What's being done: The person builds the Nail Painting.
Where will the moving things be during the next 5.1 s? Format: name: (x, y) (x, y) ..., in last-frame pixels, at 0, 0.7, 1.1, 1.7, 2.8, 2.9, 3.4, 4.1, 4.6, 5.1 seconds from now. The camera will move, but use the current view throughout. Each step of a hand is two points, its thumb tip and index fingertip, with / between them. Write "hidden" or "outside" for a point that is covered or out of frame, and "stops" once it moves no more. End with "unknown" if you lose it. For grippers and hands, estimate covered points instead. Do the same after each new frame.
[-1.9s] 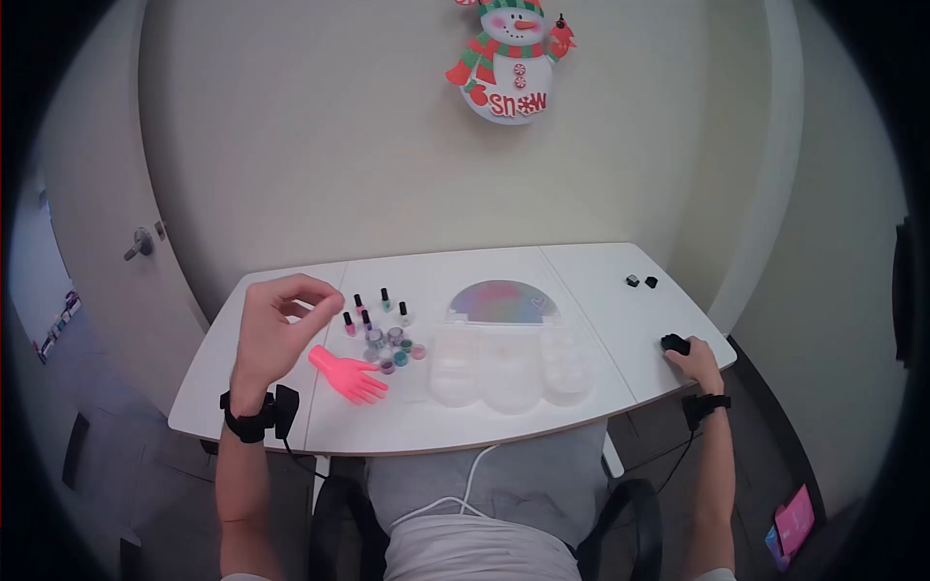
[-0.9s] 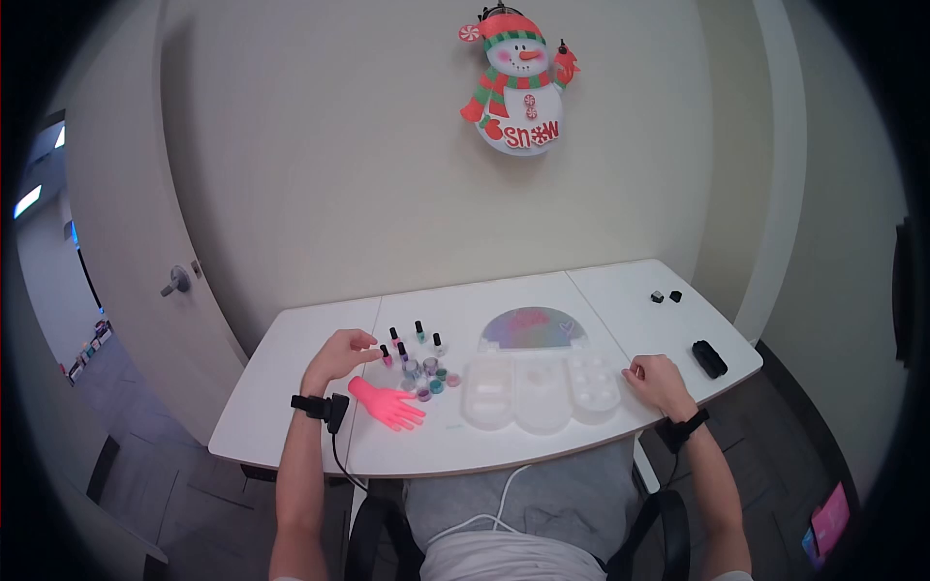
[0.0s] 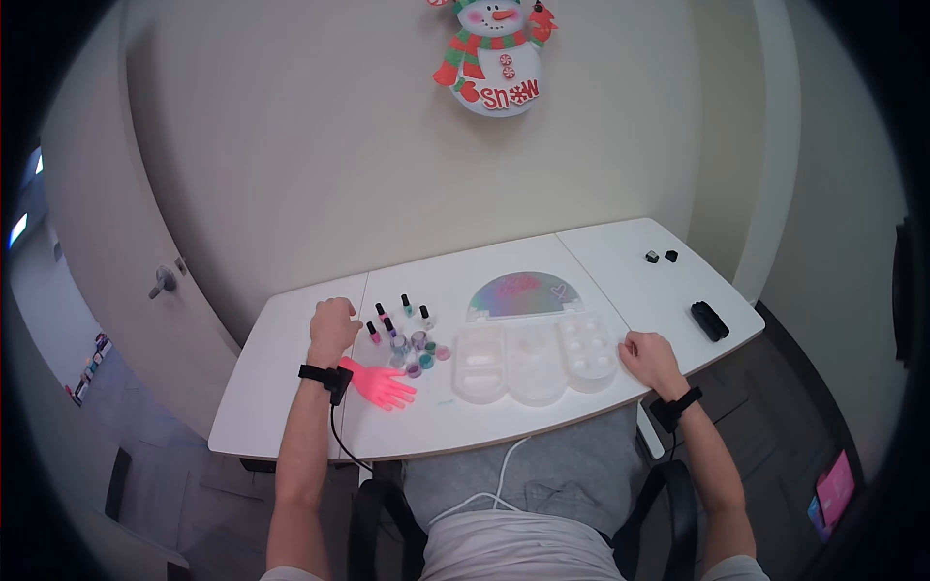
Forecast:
pink practice hand: (379, 385) (379, 385) (379, 385) (379, 385) (379, 385) (379, 385) (379, 385) (379, 385) (377, 383) (393, 403)
left hand: (359, 326)/(349, 311) (385, 326)/(389, 319) (348, 309)/(357, 302) (440, 323)/(443, 321) (415, 305)/(415, 308) (383, 306)/(383, 307) (411, 328)/(408, 322) (406, 330)/(413, 327) (349, 381)/(353, 357) (355, 409)/(363, 386)
right hand: (622, 345)/(630, 350) (592, 290)/(607, 307) (565, 283)/(579, 300) (536, 338)/(545, 336) (539, 373)/(540, 352) stops

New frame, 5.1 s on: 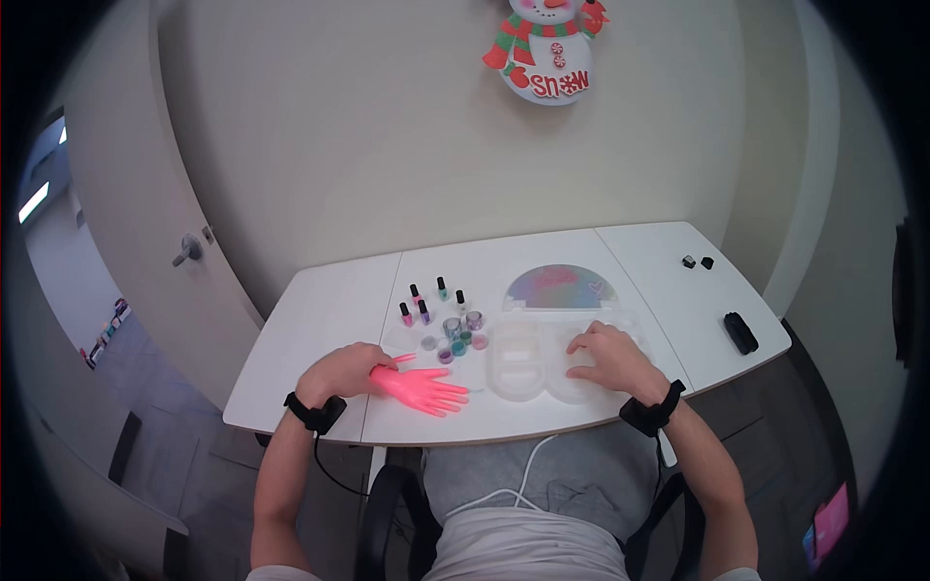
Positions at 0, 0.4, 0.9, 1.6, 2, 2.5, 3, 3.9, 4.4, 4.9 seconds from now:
pink practice hand: (418, 389) (421, 383) (421, 383) (421, 383) (421, 383) (422, 382) (405, 370) (453, 390) stops
small pink nail sticks: (404, 357) (404, 357) (381, 345) (521, 324) stops
left hand: (381, 393)/(391, 370) (374, 358)/(392, 346) (363, 345)/(361, 342) (497, 317)/(499, 314) (452, 301)/(455, 300) (391, 380)/(397, 351) (367, 367)/(375, 341) (473, 300)/(471, 287) (460, 318)/(465, 311) (453, 319)/(455, 311)
right hand: (572, 372)/(574, 350) (571, 372)/(573, 350) (571, 372)/(574, 350) (569, 374)/(572, 349) (569, 374)/(572, 350) (568, 374)/(572, 351) (568, 372)/(570, 347) (537, 343)/(547, 317) (547, 343)/(555, 317) (545, 353)/(553, 324)

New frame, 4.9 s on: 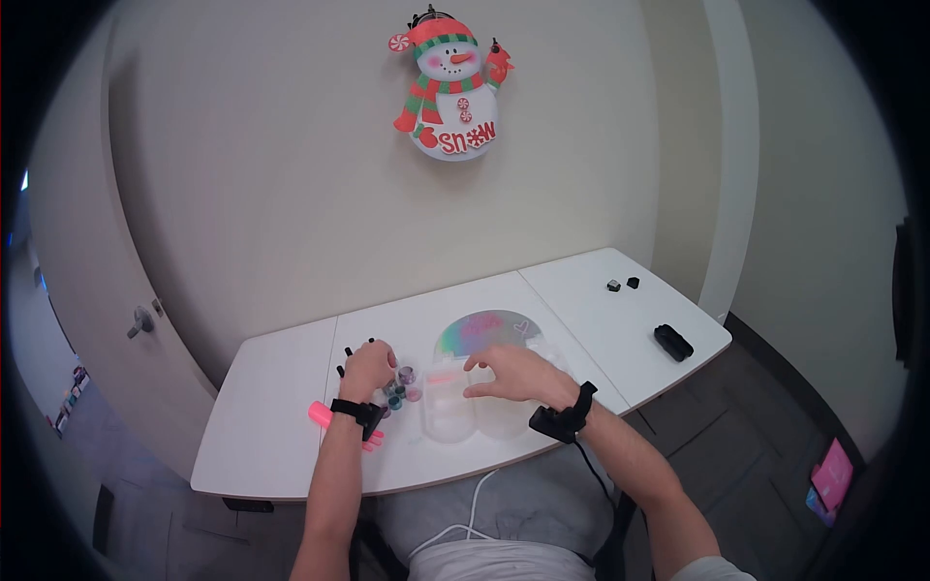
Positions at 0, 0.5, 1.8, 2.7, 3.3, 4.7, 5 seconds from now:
clear jar of purple decorations: (405, 375) (407, 374) (447, 381) (459, 398) stops
clear jar of blue decorations: hidden hidden hidden hidden hidden (412, 364) (442, 401)
left hand: (386, 374)/(387, 367) (400, 374)/(400, 367) (444, 381)/(440, 376) (415, 382)/(413, 378) (441, 387)/(440, 384) (401, 366)/(400, 361) (432, 394)/(436, 390)
right hand: (468, 394)/(474, 367) (468, 395)/(472, 367) (472, 404)/(472, 376) (478, 408)/(475, 377) (478, 417)/(475, 383) (490, 433)/(480, 390) (490, 435)/(481, 394)

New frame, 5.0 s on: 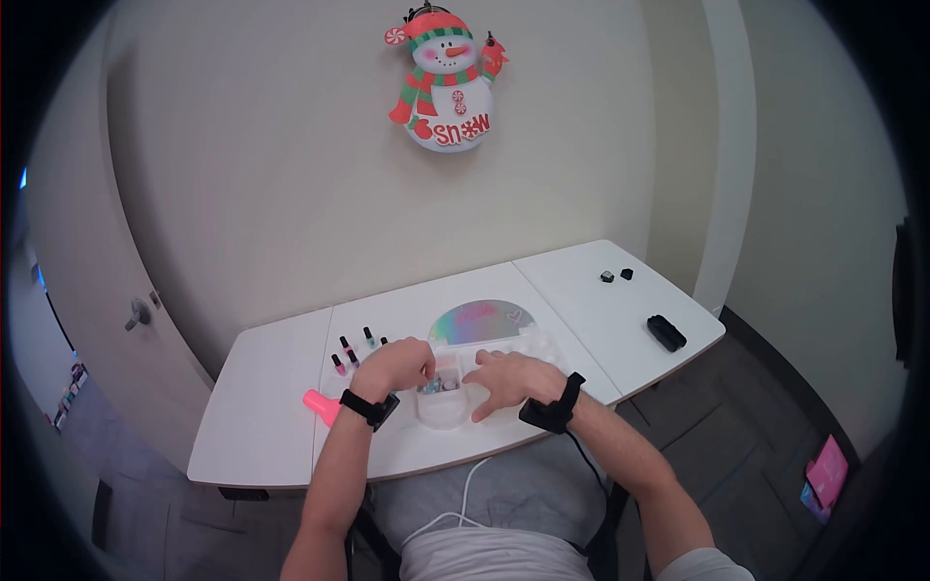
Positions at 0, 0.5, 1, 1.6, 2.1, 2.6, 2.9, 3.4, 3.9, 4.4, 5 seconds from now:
clear plastic compartment lid: hidden hidden hidden hidden hidden (352, 386) (347, 368) (437, 373) (439, 376) (444, 375) (453, 371)
left hand: (420, 378)/(424, 374) (419, 375)/(427, 374) (399, 367)/(403, 364) (338, 373)/(318, 369) (346, 386)/(327, 372) (345, 388)/(325, 378) (335, 366)/(321, 361) (423, 372)/(417, 375) (423, 376)/(417, 369) (427, 379)/(430, 362) (430, 381)/(445, 375)
right hand: (476, 419)/(469, 378) (474, 418)/(466, 377) (475, 417)/(468, 378) (469, 412)/(452, 369) (472, 412)/(455, 372) (480, 411)/(452, 364) (473, 406)/(449, 359) (472, 415)/(454, 371) (473, 416)/(459, 376) (473, 411)/(465, 376) (477, 414)/(471, 378)

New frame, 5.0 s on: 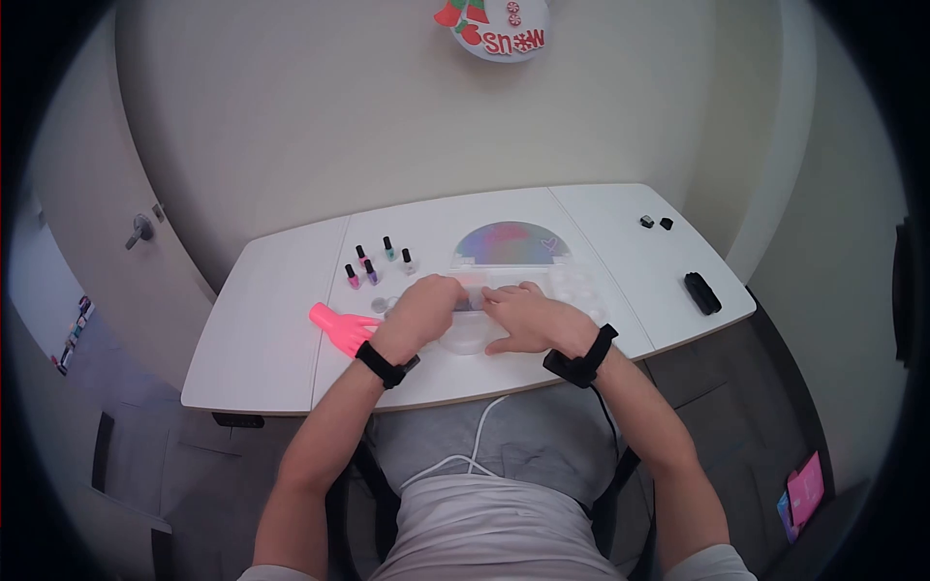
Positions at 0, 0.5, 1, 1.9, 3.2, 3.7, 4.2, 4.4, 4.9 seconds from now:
clear plastic compartment lid: (471, 298) hidden hidden (444, 298) stops
silver glitter pot: (379, 305) (379, 305) (379, 305) hidden (546, 271) (545, 269) (549, 274) (546, 274) (539, 274)
left hand: (443, 305)/(460, 300) (449, 313)/(452, 308) (450, 316)/(451, 311) (356, 295)/(353, 287) (539, 275)/(541, 262) (537, 273)/(539, 260) (539, 277)/(544, 265) (534, 284)/(535, 278) (463, 268)/(478, 257)
right hand: (492, 350)/(489, 307) (488, 344)/(483, 303) (490, 345)/(475, 302) (488, 324)/(480, 280) (564, 322)/(570, 286) (561, 322)/(575, 295) (563, 321)/(575, 295) (556, 323)/(574, 298) (555, 331)/(566, 283)

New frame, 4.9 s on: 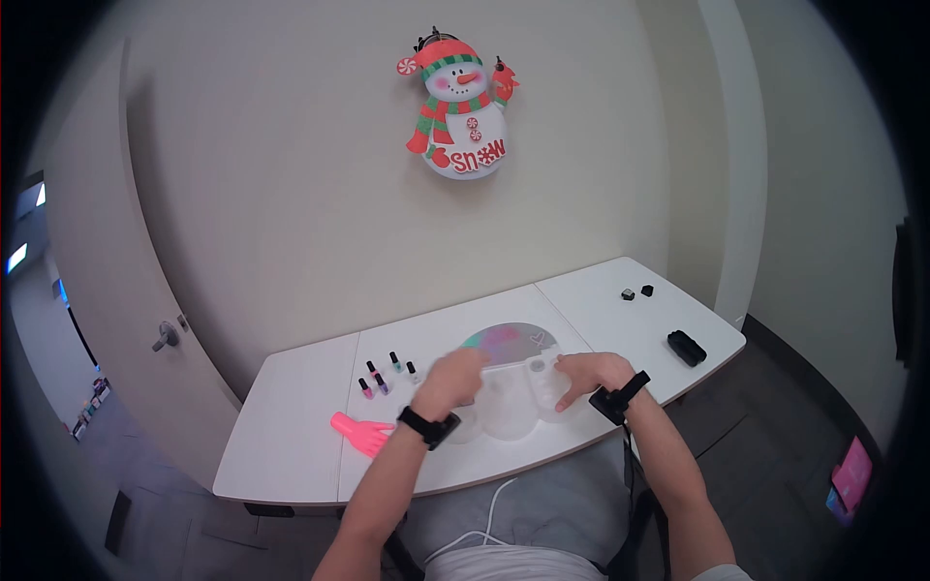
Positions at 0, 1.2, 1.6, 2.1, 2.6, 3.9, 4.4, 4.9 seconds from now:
white glitter pot: hidden (417, 380) (542, 376) stops
green glitter pot: (421, 400) (421, 400) (421, 400) (421, 400) hidden (539, 389) stops
left hand: (470, 369)/(482, 358) (413, 388)/(411, 376) (538, 378)/(541, 366) (540, 394)/(544, 383) (503, 388)/(501, 376) (533, 395)/(539, 379) (527, 406)/(537, 389) (440, 389)/(442, 385)

